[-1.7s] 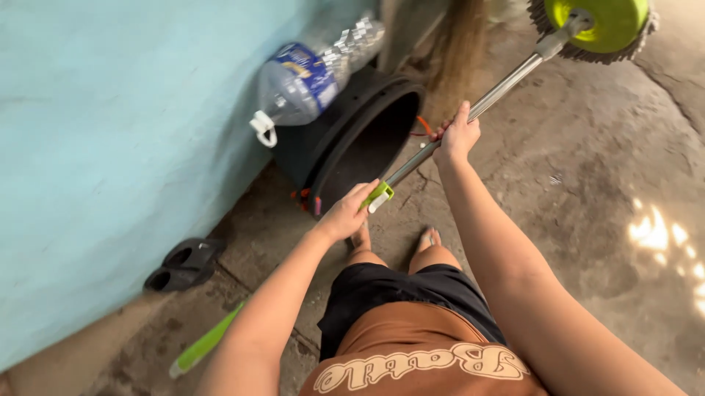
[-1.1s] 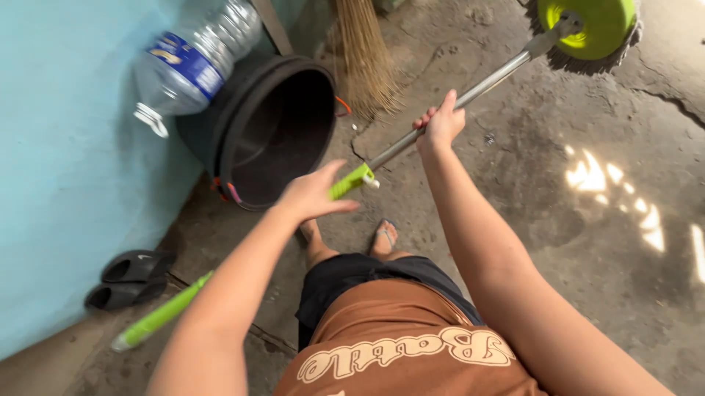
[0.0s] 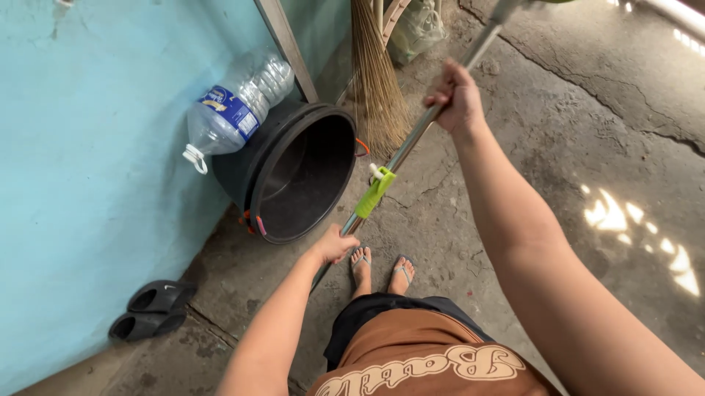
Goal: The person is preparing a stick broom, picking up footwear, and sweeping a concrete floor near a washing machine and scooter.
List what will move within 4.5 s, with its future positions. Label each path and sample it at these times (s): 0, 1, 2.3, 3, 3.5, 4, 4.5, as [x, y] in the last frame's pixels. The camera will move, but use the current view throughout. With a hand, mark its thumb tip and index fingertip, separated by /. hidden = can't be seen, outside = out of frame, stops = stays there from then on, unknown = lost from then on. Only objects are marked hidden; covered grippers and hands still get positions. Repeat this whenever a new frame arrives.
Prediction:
spin mop with green and steel handle: [377, 189] [340, 199] [354, 159] [358, 142] [370, 131] [403, 115] [489, 35]
left hand: [359, 242]/[348, 246] [339, 242]/[329, 252] [359, 176]/[353, 163] [364, 160]/[362, 150] [376, 151]/[374, 140] [401, 134]/[400, 124] [479, 66]/[479, 53]
right hand: [448, 58]/[455, 82] outside/[395, 14] [376, 0]/outside [372, 20]/[372, 7] [369, 33]/[373, 28] [428, 61]/[428, 54] [473, 39]/[507, 8]

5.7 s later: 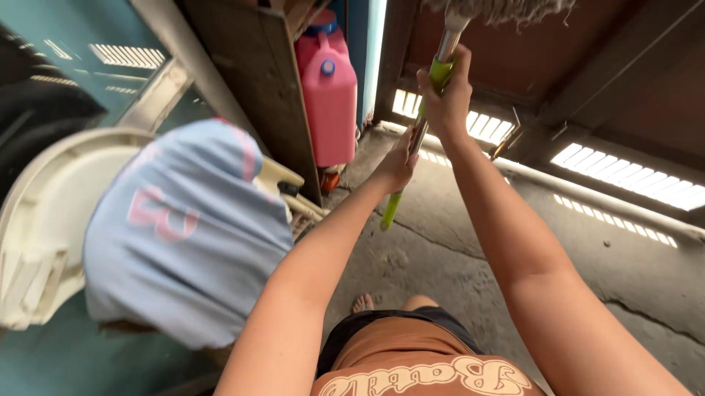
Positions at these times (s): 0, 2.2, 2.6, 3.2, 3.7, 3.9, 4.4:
spin mop with green and steel handle: [438, 77] hidden outside outside outside outside outside
left hand: [417, 154]/[410, 127] outside [369, 16]/outside [358, 39]/[341, 19] [361, 39]/[344, 21] [363, 40]/[346, 21] [355, 83]/[340, 66]

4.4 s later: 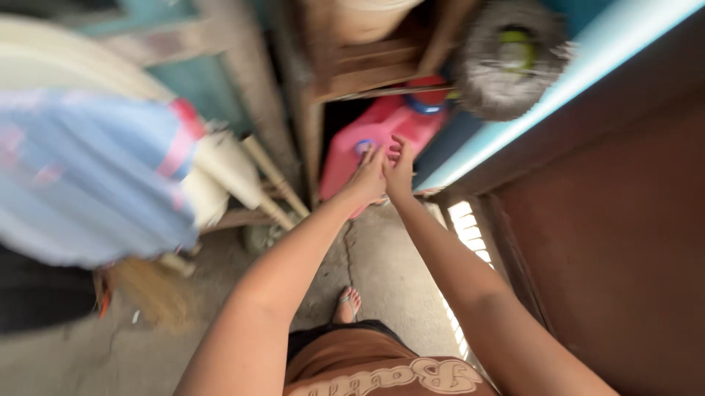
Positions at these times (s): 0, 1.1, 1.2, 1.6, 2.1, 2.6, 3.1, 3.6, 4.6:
left hand: [380, 174]/[385, 145] outside outside outside outside outside outside outside outside
right hand: [384, 153]/[398, 134] [44, 354]/[49, 347] [10, 348]/[17, 341] outside outside outside outside outside outside

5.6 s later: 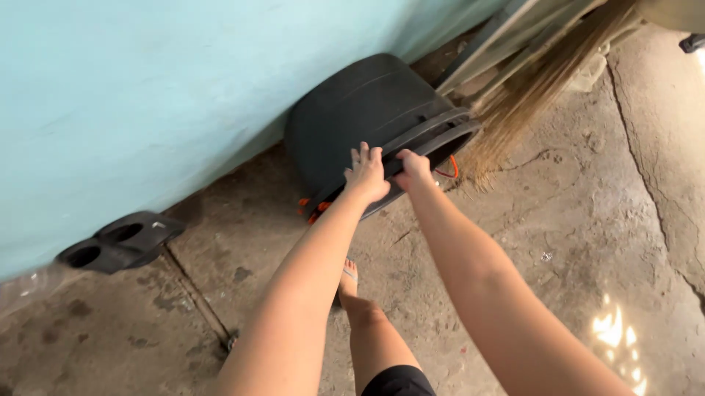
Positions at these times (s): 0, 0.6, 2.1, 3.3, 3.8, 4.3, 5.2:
stacked black basins with orange handles: [374, 132] [346, 151] [165, 280] [172, 296] [169, 284] stops
left hand: [384, 183]/[378, 155] [320, 221]/[332, 204] [126, 366]/[136, 349] [277, 319]/[275, 302] [355, 251]/[355, 241] [352, 213]/[349, 203] [358, 181]/[355, 184]
right hand: [398, 151]/[396, 148] [343, 192]/[344, 187] [168, 318]/[163, 313] [283, 295]/[279, 306] [364, 244]/[363, 244] [360, 196]/[360, 196] [362, 178]/[363, 180]

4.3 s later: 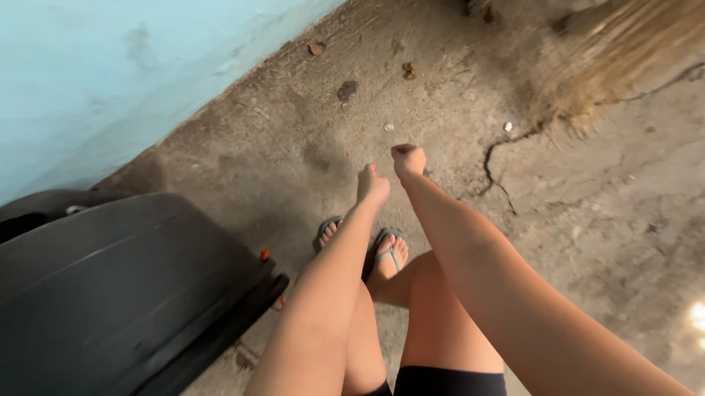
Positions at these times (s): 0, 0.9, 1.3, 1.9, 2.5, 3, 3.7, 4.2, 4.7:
stick broom: [622, 49] [622, 49] [622, 49] outside [682, 43] [451, 207] [407, 99] outside outside
small silver coin: [389, 128] [395, 132] [509, 83] outside hidden hidden hidden hidden hidden
left hand: [381, 178]/[376, 163] [394, 131]/[389, 136] [624, 76]/[603, 88] outside unknown
right hand: [394, 151]/[393, 149] [403, 126]/[405, 130] outside outside unknown

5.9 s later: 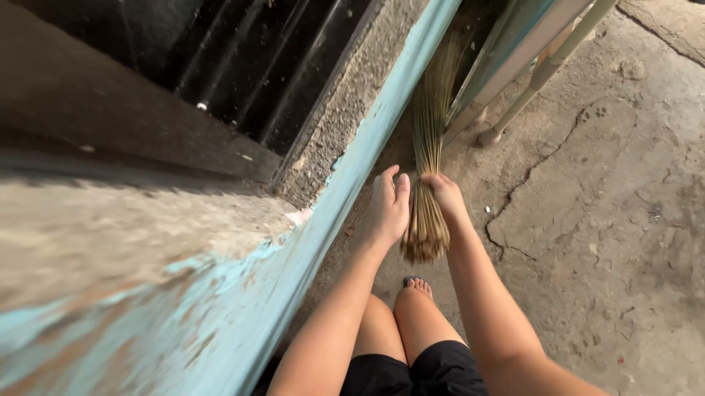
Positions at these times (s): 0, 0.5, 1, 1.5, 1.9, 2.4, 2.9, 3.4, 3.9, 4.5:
stick broom: [427, 160] [429, 179] [419, 184] [416, 207] [408, 216] [470, 223] [438, 162] [475, 204] [450, 251] [460, 347]
small silver coin: hidden hidden hidden hidden [358, 247] [414, 246] hidden hidden hidden hidden
left hand: [404, 174]/[397, 163] [398, 190]/[410, 205] [368, 225]/[377, 220] [372, 236]/[384, 229] [370, 251]/[379, 241] [410, 251]/[405, 238] [370, 142]/[356, 132] [372, 169]/[351, 135] [393, 320]/[387, 285] [405, 376]/[398, 347]
right hand: [428, 166]/[421, 167] [427, 185]/[420, 190] [418, 183]/[412, 187] [414, 209]/[405, 216] [410, 218]/[403, 231] [460, 191]/[439, 203] [422, 117]/[400, 121] [466, 170]/[449, 179] [449, 249]/[441, 259] [458, 343]/[448, 350]

